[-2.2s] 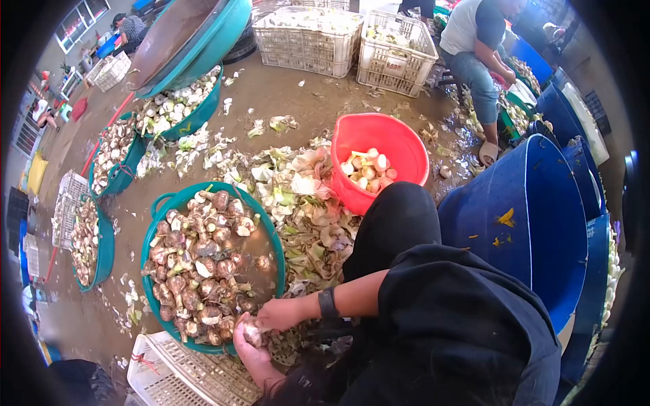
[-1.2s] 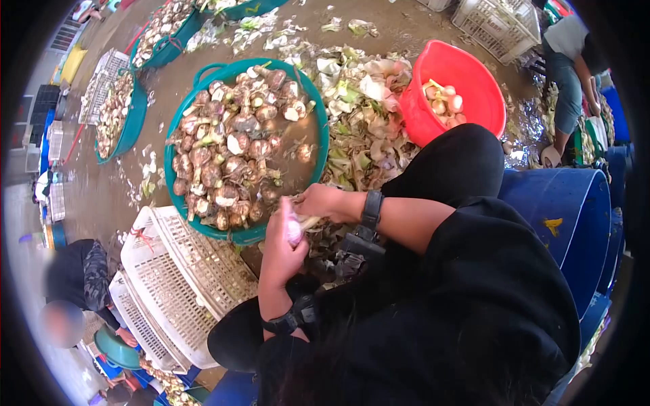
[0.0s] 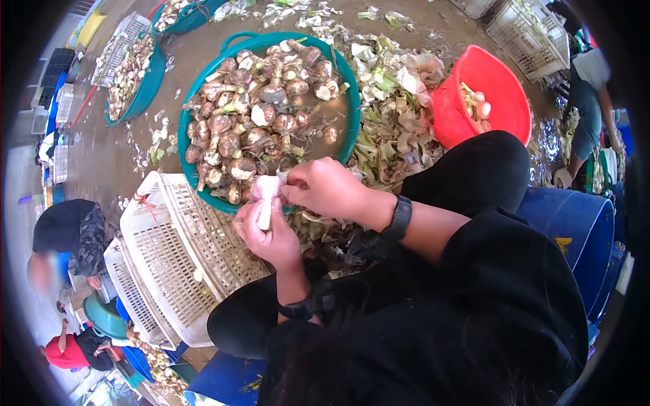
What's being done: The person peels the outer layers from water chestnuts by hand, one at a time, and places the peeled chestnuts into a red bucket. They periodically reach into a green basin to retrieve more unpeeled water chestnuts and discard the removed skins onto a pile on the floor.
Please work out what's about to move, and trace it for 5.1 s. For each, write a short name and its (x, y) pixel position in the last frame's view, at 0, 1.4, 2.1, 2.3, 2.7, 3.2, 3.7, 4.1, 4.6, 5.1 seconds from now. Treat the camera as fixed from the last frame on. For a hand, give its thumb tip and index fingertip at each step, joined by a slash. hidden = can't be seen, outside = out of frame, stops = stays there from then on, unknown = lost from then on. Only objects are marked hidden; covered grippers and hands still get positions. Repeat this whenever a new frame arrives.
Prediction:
garlic-like bulb with stem: (266, 190) (179, 259) hidden hidden hidden hidden hidden hidden hidden hidden
garlic-like bulb with stem: (329, 135) hidden (297, 199) (298, 197) (302, 199) (300, 194) (267, 196) (283, 199) (280, 190) (267, 201)
left hand: (277, 199)/(265, 200) (188, 272)/(200, 250) (281, 180)/(290, 181) (283, 182)/(290, 171) (308, 194)/(305, 185) (305, 204)/(297, 181) (249, 199)/(252, 198) (278, 192)/(274, 191) (277, 192)/(271, 195) (251, 202)/(253, 211)
right hand: (292, 187)/(295, 185) (328, 144)/(318, 130) (306, 204)/(310, 200) (301, 183)/(303, 199) (306, 186)/(317, 181) (310, 175)/(307, 183) (324, 195)/(315, 200) (301, 195)/(295, 189) (294, 193)/(306, 191) (318, 206)/(337, 204)

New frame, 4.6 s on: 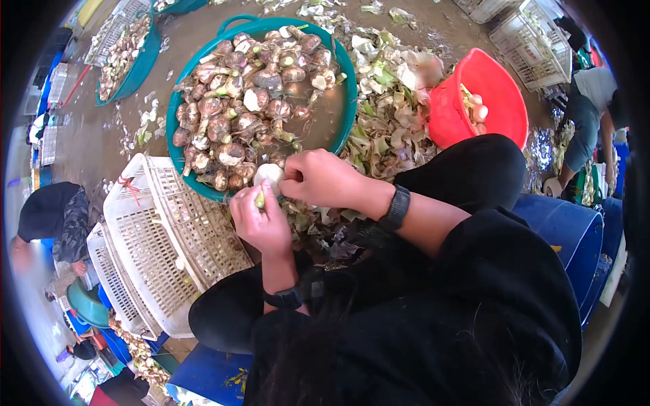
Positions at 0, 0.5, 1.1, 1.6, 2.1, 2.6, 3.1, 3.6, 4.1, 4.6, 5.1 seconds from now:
garlic-like bulb with stem: (269, 178) (254, 190) (219, 213) hidden hidden hidden hidden hidden hidden hidden hidden
garlic-like bulb with stem: (277, 158) (277, 158) (277, 158) (269, 164) (280, 187) (292, 178) (259, 196) (151, 290) hidden hidden hidden
left hand: (267, 180)/(261, 183) (239, 189)/(240, 199) (205, 226)/(213, 217) (230, 178)/(240, 181) (263, 173)/(273, 161) (288, 186)/(290, 165) (234, 198)/(245, 200) (191, 220)/(189, 219) (256, 165)/(266, 173) (257, 169)/(274, 169) (272, 176)/(269, 166)
right hand: (285, 182)/(297, 180) (309, 197)/(328, 196) (267, 203)/(278, 194) (280, 164)/(290, 168) (286, 173)/(289, 193) (297, 164)/(296, 172) (365, 118)/(343, 110) (281, 150)/(290, 150) (281, 194)/(289, 191) (283, 177)/(284, 176) (298, 159)/(289, 164)

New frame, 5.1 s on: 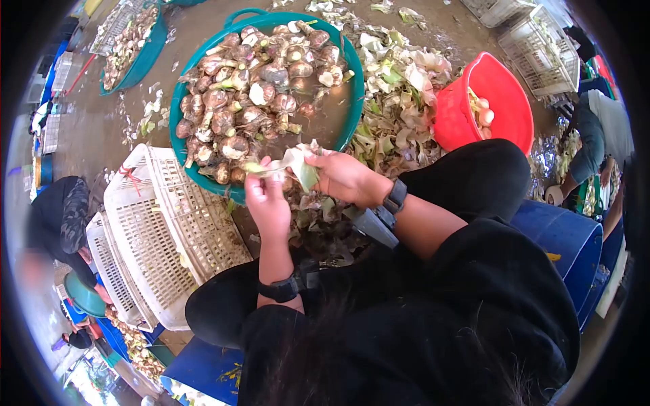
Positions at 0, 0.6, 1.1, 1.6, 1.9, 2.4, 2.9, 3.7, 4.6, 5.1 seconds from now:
garlic-like bulb with stem: (277, 175) (253, 183) (260, 193) hidden hidden hidden hidden hidden hidden hidden
garlic-like bulb with stem: (307, 109) (307, 109) (307, 109) (293, 148) (285, 175) (286, 180) (293, 178) (294, 187) (294, 179) (294, 174)
left hand: (276, 172)/(273, 161) (247, 184)/(259, 178) (238, 191)/(248, 183) (263, 175)/(246, 171) (267, 154)/(284, 165) (279, 166)/(290, 171) (302, 184)/(286, 166) (300, 196)/(293, 170) (322, 193)/(328, 173) (283, 180)/(283, 167)
right hand: (303, 156)/(294, 160) (369, 138)/(353, 114) (267, 193)/(282, 199) (316, 122)/(321, 117) (293, 181)/(300, 177) (300, 192)/(306, 189) (299, 177)/(301, 174) (310, 197)/(317, 193) (318, 174)/(315, 175) (353, 116)/(339, 111)

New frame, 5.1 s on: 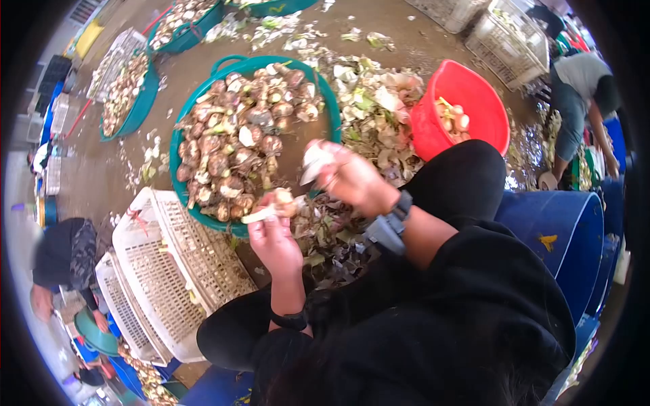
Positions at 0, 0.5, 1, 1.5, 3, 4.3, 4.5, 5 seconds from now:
garlic-like bulb with stem: (281, 203) (274, 211) (265, 212) (253, 215) hidden hidden hidden hidden
garlic-like bulb with stem: (271, 145) (271, 145) (271, 145) (271, 145) (284, 158) (279, 193) (247, 194) (269, 216)
left hand: (271, 208)/(270, 197) (256, 206)/(261, 202) (260, 215)/(257, 214) (231, 218)/(241, 215) (254, 194)/(262, 194) (270, 204)/(262, 194) (248, 209)/(240, 203) (253, 198)/(267, 202)
right hand: (325, 146)/(312, 143) (300, 177)/(296, 182) (289, 216)/(299, 213) (320, 216)/(330, 212) (289, 152)/(295, 170) (305, 194)/(300, 199) (303, 222)/(305, 215) (287, 219)/(295, 217)

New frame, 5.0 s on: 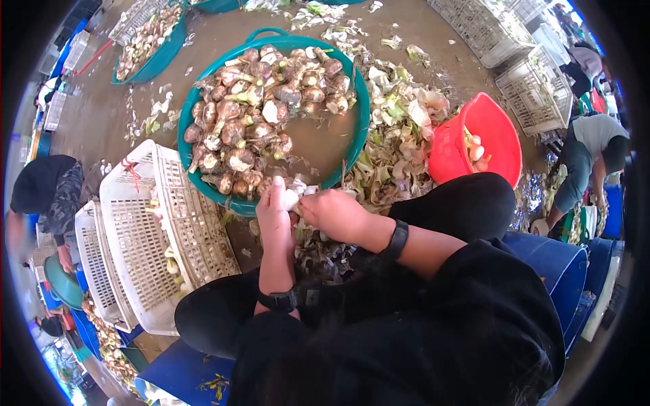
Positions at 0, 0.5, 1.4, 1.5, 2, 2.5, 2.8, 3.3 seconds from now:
garlic-like bulb with stem: (289, 199) (303, 197) (289, 188) (280, 186) (269, 178) (280, 192) (272, 196) (148, 233)
left hand: (274, 177)/(287, 184) (313, 200)/(308, 180) (276, 187)/(269, 183) (265, 185)/(262, 186) (281, 191)/(271, 192) (262, 190)/(261, 193) (251, 197)/(259, 192) (230, 192)/(236, 193)
right hand: (305, 207)/(313, 207) (315, 190)/(319, 196) (304, 191)/(292, 172) (316, 207)/(309, 200) (291, 176)/(295, 176) (327, 221)/(334, 217) (292, 203)/(285, 184) (274, 148)/(278, 157)

